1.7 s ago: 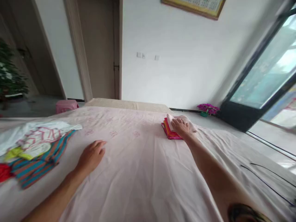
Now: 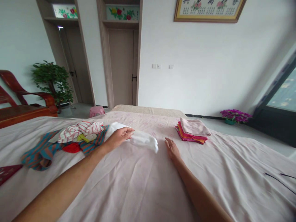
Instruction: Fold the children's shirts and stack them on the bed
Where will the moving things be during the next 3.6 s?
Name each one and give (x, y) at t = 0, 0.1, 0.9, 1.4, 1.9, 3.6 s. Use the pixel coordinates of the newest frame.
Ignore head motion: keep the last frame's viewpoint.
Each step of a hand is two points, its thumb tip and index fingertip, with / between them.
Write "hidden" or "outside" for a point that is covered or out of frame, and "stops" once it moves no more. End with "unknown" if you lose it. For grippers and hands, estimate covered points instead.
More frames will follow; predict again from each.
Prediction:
white children's T-shirt with red and black print: (134, 136) (140, 147) (139, 148) (142, 143) (148, 144) (163, 142)
left hand: (131, 133)/(134, 131) (130, 137)/(132, 136) (122, 146)/(120, 151) (140, 140)/(142, 139) (131, 150)/(133, 142) (136, 135)/(134, 133)
right hand: (166, 141)/(164, 138) (168, 140)/(165, 139) (163, 144)/(160, 145) (144, 153)/(144, 138) (162, 132)/(160, 132) (186, 116)/(187, 114)

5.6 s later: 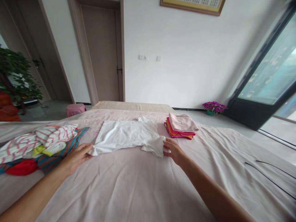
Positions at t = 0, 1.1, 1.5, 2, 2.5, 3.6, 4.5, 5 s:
white children's T-shirt with red and black print: (129, 135) (126, 149) stops
right hand: (164, 140)/(163, 139) (173, 159)/(167, 158) (139, 148)/(140, 138) (146, 148)/(146, 139) (146, 148)/(146, 139) (146, 148)/(147, 139) (153, 146)/(153, 139) (153, 146)/(153, 139)

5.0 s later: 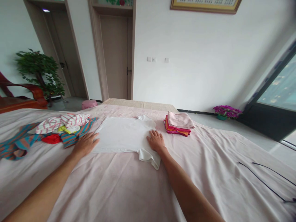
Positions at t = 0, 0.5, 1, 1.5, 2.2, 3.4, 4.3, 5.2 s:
left hand: (98, 139)/(98, 134) (97, 139)/(98, 134) (98, 139)/(97, 134) (98, 139)/(97, 134) (97, 139)/(98, 134) (134, 159)/(136, 160) (126, 160)/(132, 158) (91, 140)/(91, 139)
right hand: (148, 137)/(150, 131) (148, 137)/(150, 132) (149, 137)/(150, 132) (149, 137)/(149, 132) (149, 137)/(149, 133) (159, 138)/(159, 136) (154, 141)/(154, 136) (155, 145)/(154, 147)

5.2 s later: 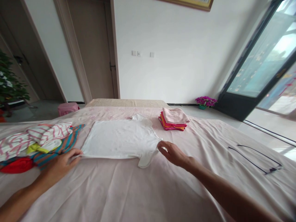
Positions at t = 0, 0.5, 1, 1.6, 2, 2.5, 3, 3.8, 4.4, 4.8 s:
white children's T-shirt with red and black print: (121, 139) (122, 135) (122, 132) (122, 144) stops

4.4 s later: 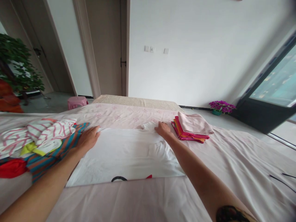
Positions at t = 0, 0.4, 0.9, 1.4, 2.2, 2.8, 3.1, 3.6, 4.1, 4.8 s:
white children's T-shirt with red and black print: (127, 153) (128, 154) (129, 167) (128, 171) (125, 172) (127, 171) (128, 170) (126, 172) stops
left hand: (100, 132)/(100, 127) (99, 132)/(100, 130) (92, 151)/(96, 148) (89, 158)/(92, 156) (86, 158)/(90, 156) (86, 159)/(89, 160) (88, 158)/(89, 161) (88, 157)/(88, 159) (108, 145)/(111, 146) (126, 157)/(128, 145)
right hand: (157, 128)/(158, 125) (159, 124)/(158, 124) (166, 148)/(166, 146) (172, 157)/(167, 149) (162, 161)/(156, 158) (174, 140)/(175, 137) (172, 141)/(173, 136) (161, 152)/(161, 140) (145, 158)/(141, 150) (149, 150)/(148, 140)

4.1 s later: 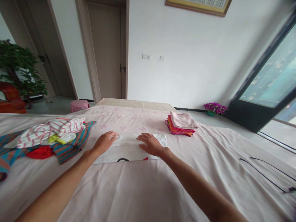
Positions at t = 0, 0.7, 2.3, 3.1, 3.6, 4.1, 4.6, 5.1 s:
white children's T-shirt with red and black print: (128, 149) (128, 149) (139, 148) (147, 148) (145, 148) (144, 148) (155, 145) (163, 143)
left hand: (114, 136)/(115, 138) (128, 145)/(129, 138) (119, 138)/(117, 136) (140, 139)/(140, 138) (138, 152)/(139, 142) (127, 146)/(120, 137) (151, 138)/(143, 127) (162, 150)/(162, 140)
right hand: (142, 144)/(139, 140) (146, 140)/(144, 133) (149, 145)/(149, 137) (149, 145)/(149, 137) (147, 151)/(143, 141) (149, 144)/(145, 143) (150, 135)/(147, 136) (169, 142)/(165, 135)

